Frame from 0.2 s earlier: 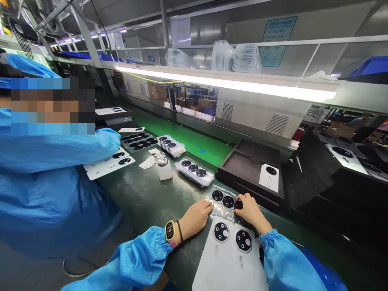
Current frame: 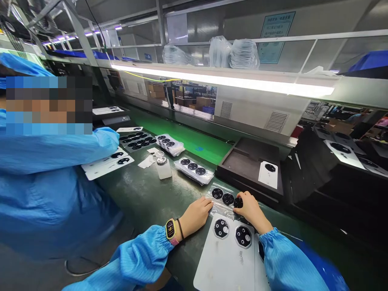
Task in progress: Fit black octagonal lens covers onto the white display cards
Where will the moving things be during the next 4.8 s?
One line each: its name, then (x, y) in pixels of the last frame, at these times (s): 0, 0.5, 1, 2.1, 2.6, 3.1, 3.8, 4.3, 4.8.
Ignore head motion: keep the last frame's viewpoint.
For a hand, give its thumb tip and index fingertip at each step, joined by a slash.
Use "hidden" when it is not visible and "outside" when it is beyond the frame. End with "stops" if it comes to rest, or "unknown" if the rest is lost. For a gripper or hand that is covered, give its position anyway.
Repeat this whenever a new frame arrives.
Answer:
black octagonal lens cover: (238, 203) (256, 214) (270, 235) (266, 254) stops
left hand: (204, 209)/(213, 210) (219, 205)/(225, 202) (270, 235)/(261, 238) outside (260, 285)/(264, 280) (259, 286)/(264, 277) (262, 289)/(265, 276) outside/(266, 271) outside/(270, 273)
right hand: (236, 210)/(234, 200) (257, 222)/(251, 190) (278, 251)/(268, 213) (274, 247)/(270, 246) (271, 247)/(269, 247) (272, 248)/(269, 249) (271, 248)/(267, 249) (270, 245)/(268, 248) (271, 241)/(269, 248)

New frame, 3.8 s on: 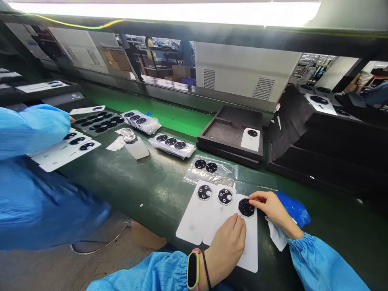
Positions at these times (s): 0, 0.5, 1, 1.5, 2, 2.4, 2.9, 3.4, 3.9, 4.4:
black octagonal lens cover: (246, 207) (246, 205) (246, 203) (246, 204) (246, 203) (246, 204) (246, 204) (247, 206) (247, 206) (255, 215)
left hand: (240, 231)/(243, 222) (240, 233)/(244, 218) (245, 234)/(247, 218) (244, 234)/(246, 218) (243, 233)/(247, 218) (242, 234)/(246, 217) (242, 234)/(246, 217) (242, 235)/(246, 218) (243, 233)/(250, 219) (244, 218)/(251, 219)
right hand: (248, 200)/(245, 202) (248, 198)/(246, 201) (249, 195)/(247, 200) (248, 196)/(245, 201) (249, 196)/(245, 202) (249, 196)/(245, 202) (252, 199)/(246, 205) (263, 199)/(253, 201) (258, 198)/(255, 199) (263, 207)/(261, 207)

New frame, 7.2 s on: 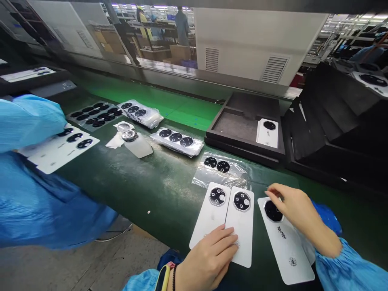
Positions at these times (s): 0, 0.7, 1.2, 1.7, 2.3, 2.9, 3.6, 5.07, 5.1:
black octagonal lens cover: (223, 167) (222, 164) (221, 164) (223, 164) (229, 187) (234, 212) (242, 200) stops
left hand: (228, 254)/(242, 248) (235, 255)/(237, 246) (235, 254)/(237, 246) (235, 256)/(238, 247) (214, 235)/(219, 233) (231, 212)/(221, 224) (238, 225)/(245, 219) (239, 226)/(245, 214) (239, 226)/(245, 214)
right hand: (266, 189)/(267, 196) (219, 169)/(218, 162) (219, 170)/(217, 164) (220, 168)/(217, 159) (232, 194)/(217, 176) (243, 204)/(239, 196) (244, 193)/(242, 194) stops

